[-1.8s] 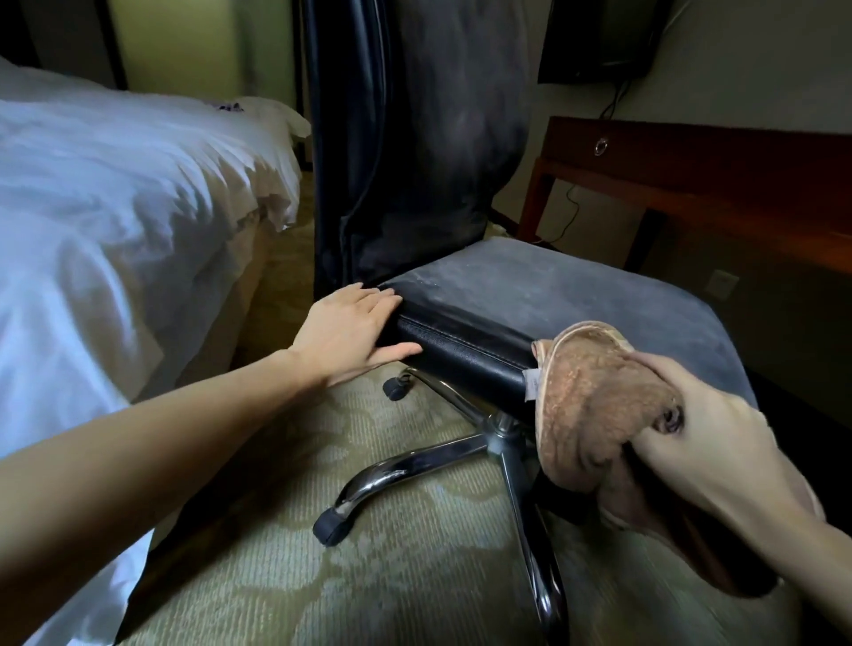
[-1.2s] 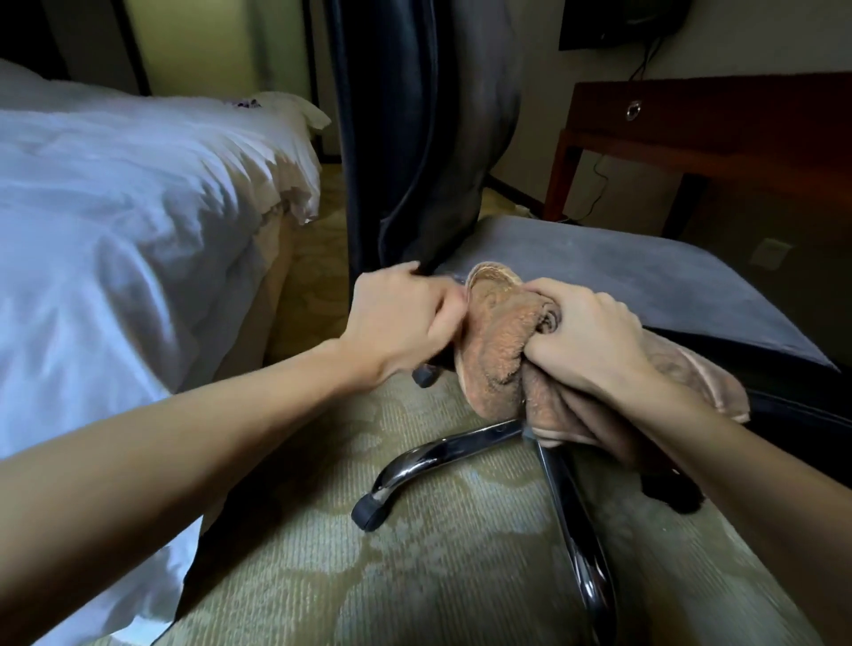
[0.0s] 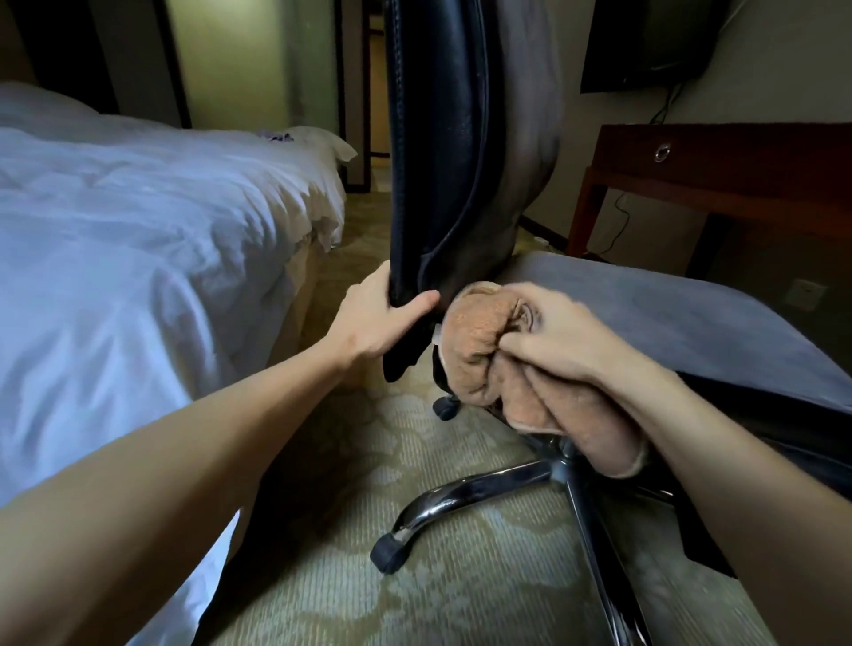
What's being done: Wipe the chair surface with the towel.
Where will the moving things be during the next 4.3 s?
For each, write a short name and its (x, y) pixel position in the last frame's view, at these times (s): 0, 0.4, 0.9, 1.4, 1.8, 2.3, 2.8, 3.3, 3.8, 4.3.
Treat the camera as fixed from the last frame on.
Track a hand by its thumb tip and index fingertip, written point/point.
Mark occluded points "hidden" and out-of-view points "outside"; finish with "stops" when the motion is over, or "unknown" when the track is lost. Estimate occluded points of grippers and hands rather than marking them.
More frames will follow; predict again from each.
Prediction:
brown towel: (513, 373) (481, 396) (484, 340) (490, 300) (475, 342) (582, 290) (603, 197) (479, 307) (474, 306) (454, 310)
black leather swivel chair: (539, 282) (554, 285) (539, 297) (550, 295) (537, 285) (532, 308) (530, 298) (543, 283) (556, 286) (548, 281)
left hand: (436, 293)/(418, 271) (429, 312)/(427, 296) (429, 321)/(402, 329) (440, 311)/(398, 317) (422, 314)/(394, 318) (412, 291)/(403, 272) (417, 306)/(410, 286) (419, 305)/(409, 294) (426, 315)/(414, 294) (407, 329)/(407, 303)
right hand: (498, 342)/(487, 297) (498, 356)/(464, 339) (507, 317)/(495, 296) (535, 275)/(510, 223) (512, 344)/(497, 324) (598, 252)/(608, 221) (657, 199)/(686, 133) (458, 316)/(481, 276) (467, 317)/(472, 296) (436, 328)/(456, 291)

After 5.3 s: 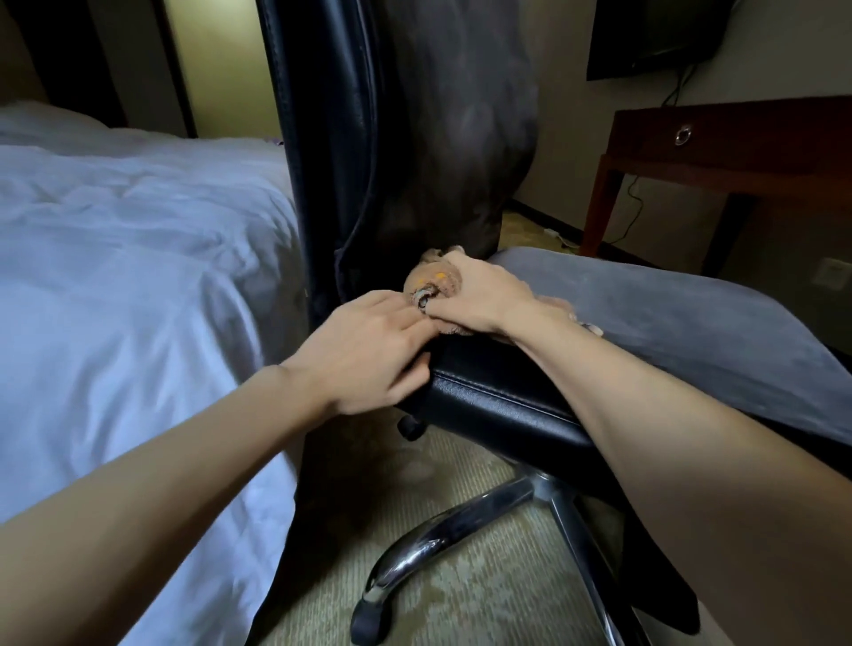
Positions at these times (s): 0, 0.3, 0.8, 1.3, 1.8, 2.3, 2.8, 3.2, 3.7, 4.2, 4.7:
brown towel: (437, 282) (476, 310) (435, 302) (695, 347) (485, 303) (750, 368) outside outside (569, 313) (624, 303) (671, 302)
black leather swivel chair: (513, 282) (516, 307) (517, 282) (534, 304) (542, 278) (545, 308) (556, 312) (564, 305) (520, 267) (532, 291) (516, 287)
left hand: (425, 352)/(422, 336) (422, 340)/(398, 344) (419, 328)/(390, 350) (449, 319)/(408, 336) (459, 264)/(446, 278) (473, 298)/(477, 296) (490, 298)/(480, 298) (511, 304)/(491, 317) (468, 256)/(449, 268) (458, 249)/(452, 266) (480, 278)/(452, 308)
right hand: (422, 307)/(442, 285) (454, 294)/(463, 277) (433, 319)/(431, 288) (687, 361)/(676, 310) (470, 319)/(483, 282) (756, 389)/(760, 351) outside outside (477, 309)/(485, 283) (629, 316)/(628, 286) (662, 308)/(688, 294)

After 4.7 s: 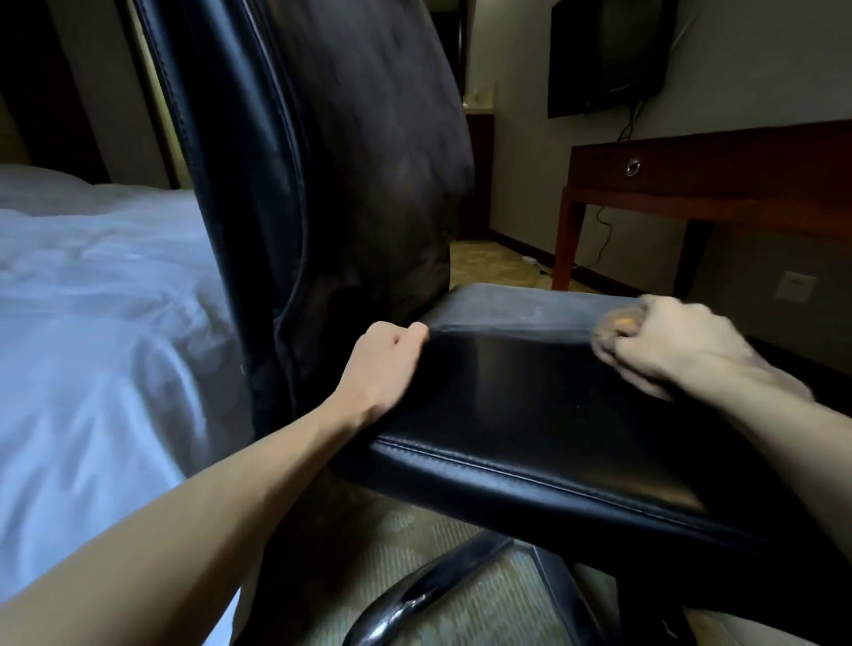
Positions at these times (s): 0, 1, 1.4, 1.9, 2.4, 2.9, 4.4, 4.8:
brown towel: (619, 336) (468, 352) (448, 376) (474, 316) (441, 326) (393, 322) (365, 269) (365, 294)
black leather swivel chair: (459, 333) (459, 320) (456, 324) (428, 333) (442, 269) (416, 241) (450, 261) (439, 256)
left hand: (423, 326)/(395, 359) (433, 304)/(400, 369) (411, 308)/(396, 370) (370, 270)/(352, 326) (380, 286)/(355, 324) (387, 293)/(353, 332) (239, 202)/(259, 249) (238, 192)/(259, 243)
right hand: (610, 344)/(636, 327) (435, 331)/(422, 335) (414, 350)/(418, 346) (471, 295)/(476, 276) (427, 307)/(423, 307) (391, 317)/(402, 310) (386, 236)/(401, 247) (383, 257)/(395, 277)

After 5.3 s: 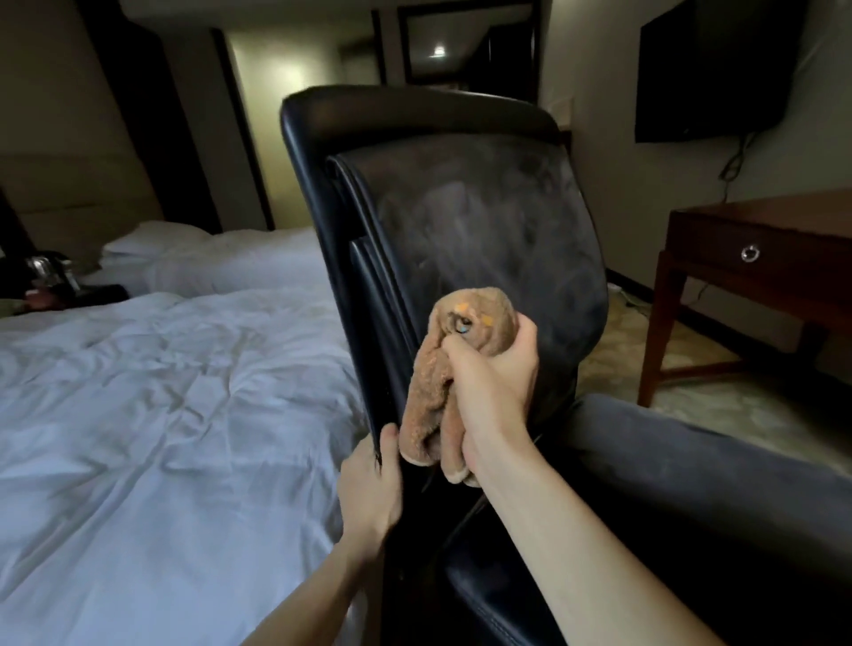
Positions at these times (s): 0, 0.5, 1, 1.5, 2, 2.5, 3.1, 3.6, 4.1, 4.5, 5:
brown towel: (446, 366) (442, 384) (378, 242) (346, 141) (454, 316) (416, 105) (483, 303) (518, 395) (413, 147) (461, 238) (462, 221)
black leather swivel chair: (559, 446) (539, 460) (508, 462) (500, 450) (524, 466) (505, 459) (512, 479) (535, 530) (486, 435) (512, 431) (527, 449)
left hand: (386, 427)/(398, 462) (336, 232)/(349, 250) (323, 250)/(327, 271) (244, 137)/(254, 140) (304, 141)/(281, 112) (287, 155)/(281, 119) (271, 146)/(244, 82) (267, 150)/(240, 96) (281, 160)/(249, 92) (288, 170)/(275, 127) (292, 169)/(291, 128)
right hand: (442, 336)/(490, 305) (435, 361)/(495, 323) (365, 199)/(407, 153) (316, 122)/(336, 59) (445, 335)/(453, 274) (408, 103)/outside (483, 298)/(469, 260) (518, 401)/(516, 341) (406, 117)/(413, 62) (467, 220)/(471, 183) (467, 194)/(473, 150)

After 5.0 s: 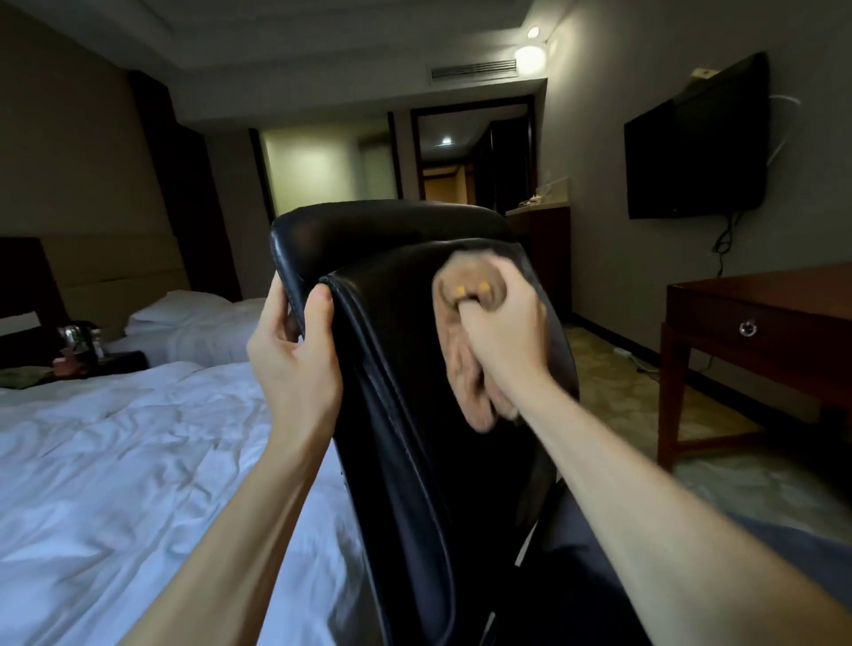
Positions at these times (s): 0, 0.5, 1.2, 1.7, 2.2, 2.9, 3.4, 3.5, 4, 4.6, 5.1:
brown towel: (463, 320) (444, 274) (429, 252) (493, 373) (462, 304) (515, 565) (534, 485) (524, 535) (538, 536) (550, 591) (579, 606)
black leather swivel chair: (526, 546) (508, 529) (499, 506) (531, 510) (529, 536) (558, 570) (533, 569) (536, 572) (549, 587) (530, 569) (566, 577)
left hand: (318, 289)/(320, 257) (315, 290)/(317, 260) (309, 294)/(300, 260) (320, 288)/(310, 251) (317, 288)/(318, 255) (320, 291)/(329, 278) (319, 292)/(330, 290) unknown
right hand: (466, 298)/(471, 261) (450, 248)/(460, 225) (419, 234)/(417, 209) (492, 368)/(493, 348) (460, 300)/(467, 251) (524, 527)/(522, 510) (533, 476)/(536, 447) (529, 520)/(524, 501) (544, 521)/(552, 476) (543, 559)/(541, 519) (571, 606)/(570, 547)

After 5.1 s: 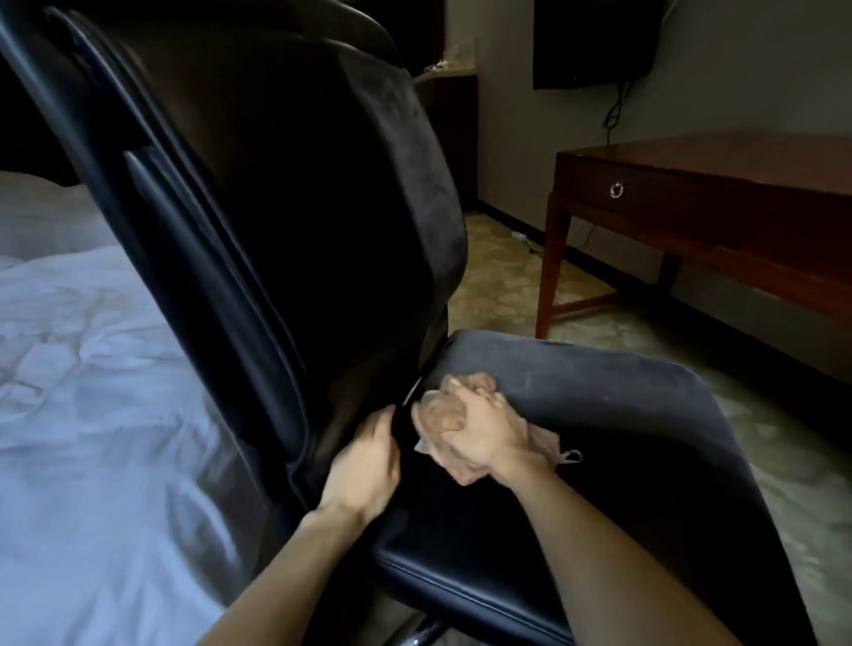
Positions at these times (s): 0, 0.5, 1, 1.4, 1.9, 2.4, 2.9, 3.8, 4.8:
brown towel: (450, 426) (587, 453) (477, 409) (532, 425) (519, 416) (448, 483) (451, 468) (522, 507) (421, 515)
black leather swivel chair: (439, 406) (455, 408) (447, 390) (474, 377) (540, 373) (572, 388) (554, 399) (542, 384) (551, 384)
left hand: (395, 442)/(399, 408) (417, 462)/(406, 452) (401, 446)/(404, 428) (390, 408)/(388, 397) (434, 480)/(427, 462) (395, 457)/(399, 434) (375, 474)/(385, 458) (445, 482)/(456, 462) (349, 437)/(379, 432)
right hand: (441, 427)/(446, 383) (584, 435)/(613, 413) (444, 421)/(463, 375) (505, 438)/(522, 387) (490, 427)/(511, 380) (440, 457)/(438, 454) (441, 484)/(451, 436) (507, 531)/(518, 478) (419, 537)/(402, 474)

